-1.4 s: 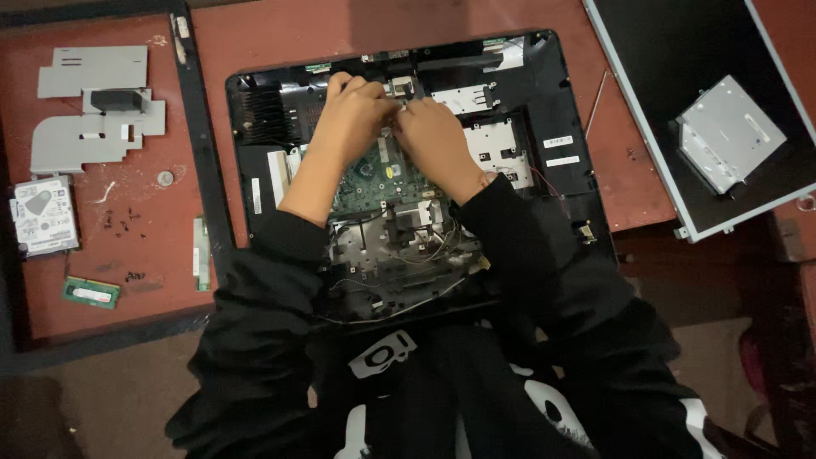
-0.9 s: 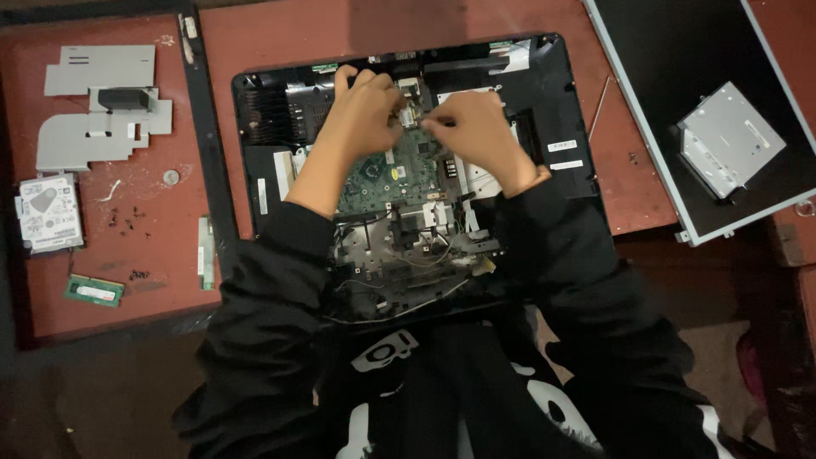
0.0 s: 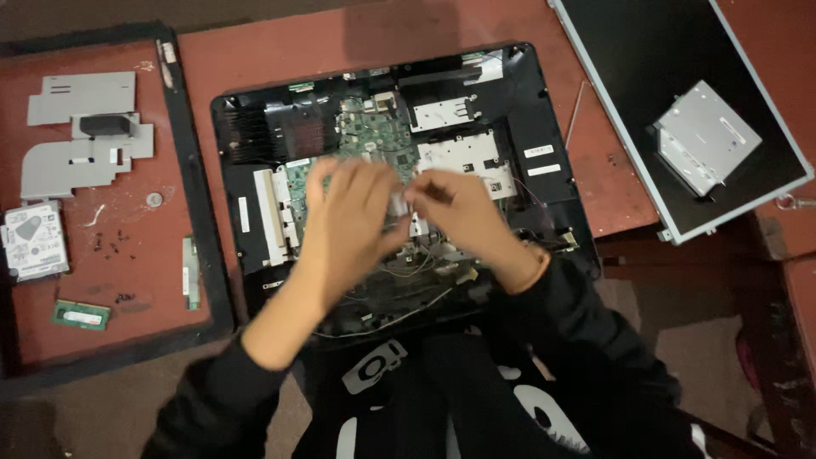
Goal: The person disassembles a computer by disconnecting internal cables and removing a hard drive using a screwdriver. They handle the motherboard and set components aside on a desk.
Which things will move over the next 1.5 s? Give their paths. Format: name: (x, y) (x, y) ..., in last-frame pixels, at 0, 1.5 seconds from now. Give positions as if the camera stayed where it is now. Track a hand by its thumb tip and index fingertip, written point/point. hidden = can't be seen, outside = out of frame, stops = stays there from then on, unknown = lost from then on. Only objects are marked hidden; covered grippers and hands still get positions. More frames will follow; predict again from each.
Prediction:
small wireless card: (398, 204) (142, 310)
left hand: (403, 217)/(397, 182) (158, 319)/(140, 304)
right hand: (407, 196)/(405, 195) (363, 287)/(351, 279)

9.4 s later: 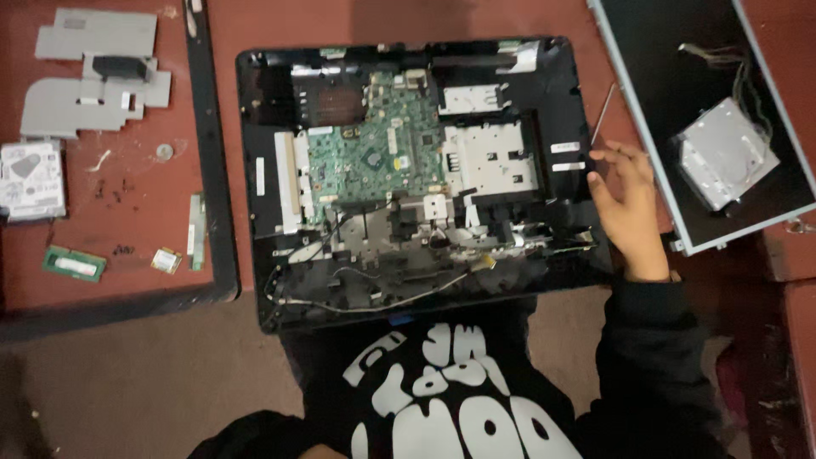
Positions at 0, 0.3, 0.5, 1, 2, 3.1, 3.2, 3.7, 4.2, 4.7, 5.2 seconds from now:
small wireless card: (166, 260) (166, 260) (166, 260) (166, 260) (168, 254) (422, 98) (420, 103) (421, 114) stops
open black computer chassis with motherboard: (421, 182) (421, 182) (424, 170) (420, 176) (432, 170) stops
right hand: (593, 174)/(596, 153) (594, 196)/(604, 169) (593, 196)/(605, 184) (590, 197)/(598, 182) (592, 195)/(595, 182) (416, 314)/(422, 320) (417, 310)/(421, 315) (420, 310)/(420, 313) (419, 306)/(423, 313) (419, 309)/(424, 314) (418, 313)/(427, 318)

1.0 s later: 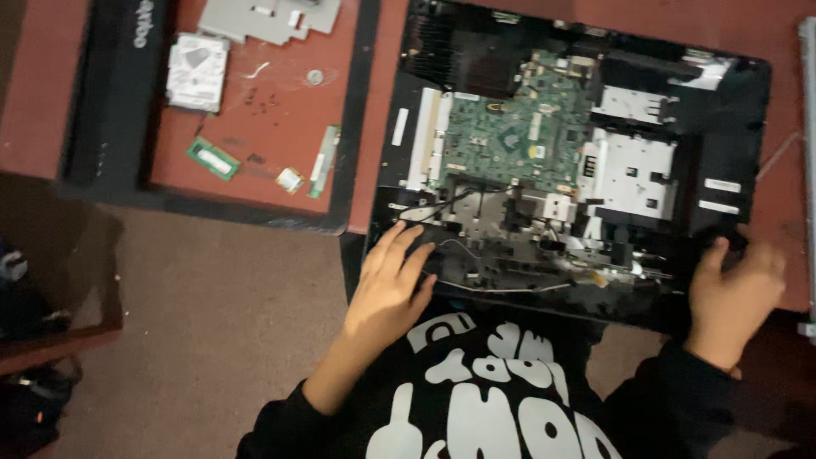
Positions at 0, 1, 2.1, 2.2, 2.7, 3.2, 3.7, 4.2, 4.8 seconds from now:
small wireless card: (289, 180) (285, 176) (577, 90) (568, 95) (562, 107) stops
left hand: (431, 274)/(431, 245) (286, 188)/(266, 178) (574, 103)/(585, 76) (560, 108)/(565, 88) (557, 119)/(555, 104) (553, 117)/(545, 109) (553, 118)/(561, 99) stops
right hand: (723, 245)/(739, 232) (750, 246)/(753, 232) (508, 306)/(512, 314) (511, 303)/(513, 309) (511, 304)/(511, 306) (511, 300)/(514, 308) (511, 303)/(515, 309) stops

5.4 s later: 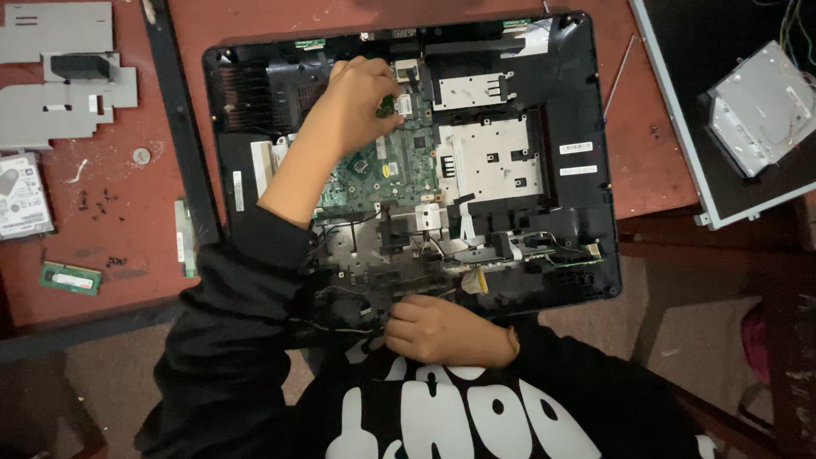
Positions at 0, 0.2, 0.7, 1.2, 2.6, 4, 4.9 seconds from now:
blue-handled screwdriver: (613, 89) (613, 89) (613, 89) (613, 89) (613, 87) (708, 184) (673, 211)
left hand: (401, 118)/(398, 93) (401, 117)/(399, 97) (389, 110)/(391, 88) (392, 159)/(391, 151) (237, 280)/(230, 268) (226, 277)/(213, 279) (228, 279)/(215, 271)
right hand: (383, 338)/(404, 340) (387, 337)/(401, 339) (401, 341)/(401, 323) (426, 121)/(410, 109) (598, 99)/(609, 100) (712, 223)/(722, 195) (681, 239)/(684, 210)

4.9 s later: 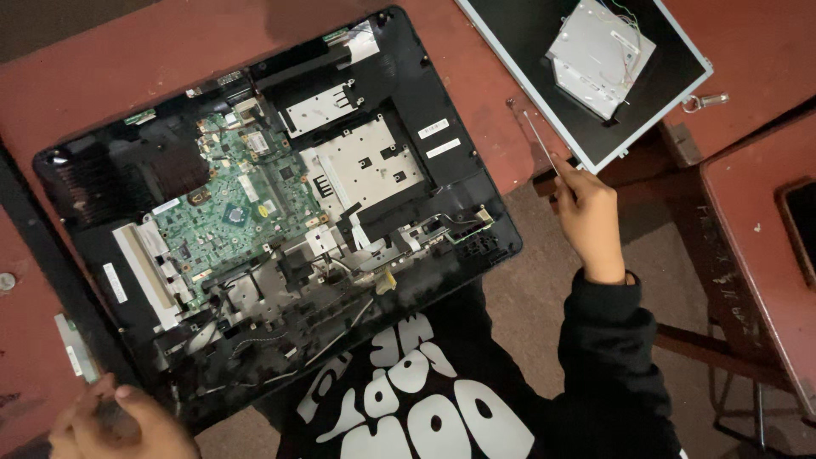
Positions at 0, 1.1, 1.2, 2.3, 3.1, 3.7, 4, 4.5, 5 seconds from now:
open black computer chassis with motherboard: (283, 217) (283, 217) (283, 217) (283, 217) (290, 211) (301, 209) stops
blue-handled screwdriver: (549, 158) (380, 245) (374, 254) (531, 122) (512, 119) stops
screwdriver with clear and red handle: (371, 9) (371, 9) (371, 9) (371, 9) (371, 9) (516, 53) (539, 186) (384, 376) (392, 386)
left hand: (122, 381)/(112, 377) (285, 234)/(303, 223) (275, 239)/(298, 220) (289, 267)/(306, 295) (140, 352)/(137, 349) (144, 350)/(147, 343) (143, 346)/(150, 346) (267, 310)/(293, 298) (251, 347)/(265, 335)
right hand: (561, 182)/(552, 155) (416, 273)/(382, 257) (414, 278)/(381, 264) (483, 136)/(487, 116) (451, 111)/(464, 127) (521, 63)/(525, 51) (600, 192)/(594, 174) (385, 424)/(367, 393) (415, 448)/(398, 407)

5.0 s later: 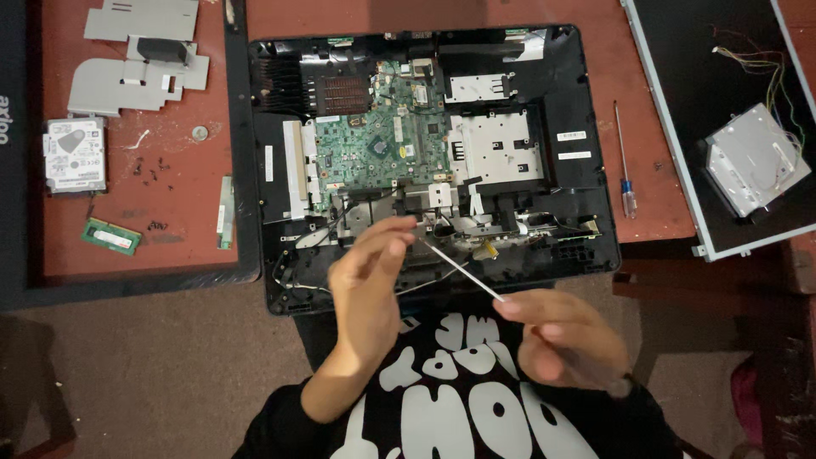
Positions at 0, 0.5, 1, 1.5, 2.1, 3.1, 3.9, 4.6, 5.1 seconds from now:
screwdriver with clear and red handle: (523, 315) (543, 319) (541, 302) (555, 251) (562, 141) (440, 46) (416, 53) (409, 37) (410, 32)
left hand: (401, 244)/(413, 240) (407, 267)/(414, 267) (419, 269)/(421, 267) (453, 264)/(447, 263) (425, 225)/(412, 197) (383, 111)/(413, 97) (381, 105)/(409, 76) (421, 37)/(420, 16) (425, 55)/(419, 47)
right hand: (542, 368)/(543, 325) (593, 373)/(573, 325) (562, 350)/(576, 298) (511, 269)/(521, 262) (541, 167)/(543, 165) (440, 82)/(439, 75) (413, 79)/(425, 81) (440, 34)/(420, 6) (417, 34)/(415, 19)

